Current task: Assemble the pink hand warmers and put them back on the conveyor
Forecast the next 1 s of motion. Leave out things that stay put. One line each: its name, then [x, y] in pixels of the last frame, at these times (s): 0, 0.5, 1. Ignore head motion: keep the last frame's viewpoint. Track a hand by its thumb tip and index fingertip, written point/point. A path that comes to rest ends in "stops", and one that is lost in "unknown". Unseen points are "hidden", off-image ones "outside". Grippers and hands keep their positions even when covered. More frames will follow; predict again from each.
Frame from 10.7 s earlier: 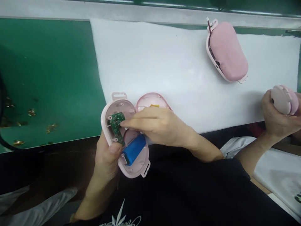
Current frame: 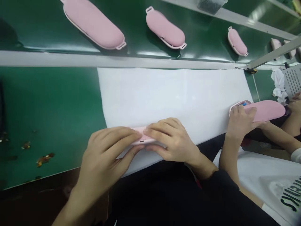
pink oval hand warmer: [142, 136] [151, 53] [139, 23]
pink oval hand warmer: [94, 24] [94, 24] [99, 11]
pink oval hand warmer: [166, 29] [166, 29] [178, 40]
right hand: [148, 145]/[146, 133] [156, 76]/[155, 65] [148, 45]/[150, 22]

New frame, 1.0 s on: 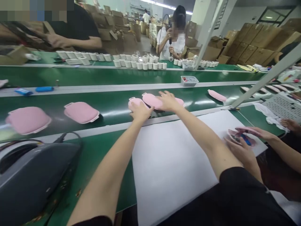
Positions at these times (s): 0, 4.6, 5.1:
pink oval hand warmer: [137, 105] [142, 206] [143, 204]
pink oval hand warmer: [175, 102] [192, 142] [192, 142]
right hand: [158, 109]/[158, 98] [145, 193]/[143, 191] [147, 189]/[145, 196]

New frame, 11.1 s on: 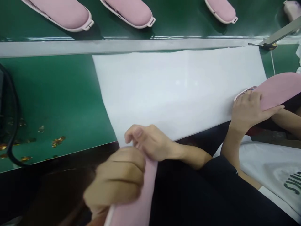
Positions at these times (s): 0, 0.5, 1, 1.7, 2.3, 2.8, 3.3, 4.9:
pink oval hand warmer: [136, 191] [96, 194] [144, 124] [142, 123] [197, 8] [214, 13] stops
pink oval hand warmer: [60, 13] [60, 13] [60, 13] [60, 13] [60, 13] outside [128, 121] [118, 145]
pink oval hand warmer: [129, 11] [129, 11] [129, 11] [129, 11] [129, 11] outside hidden [191, 86]
right hand: [124, 131]/[125, 142] [118, 149]/[117, 141] [155, 129]/[153, 120] [150, 127]/[147, 120] [193, 21]/[196, 16] [143, 22]/outside unknown

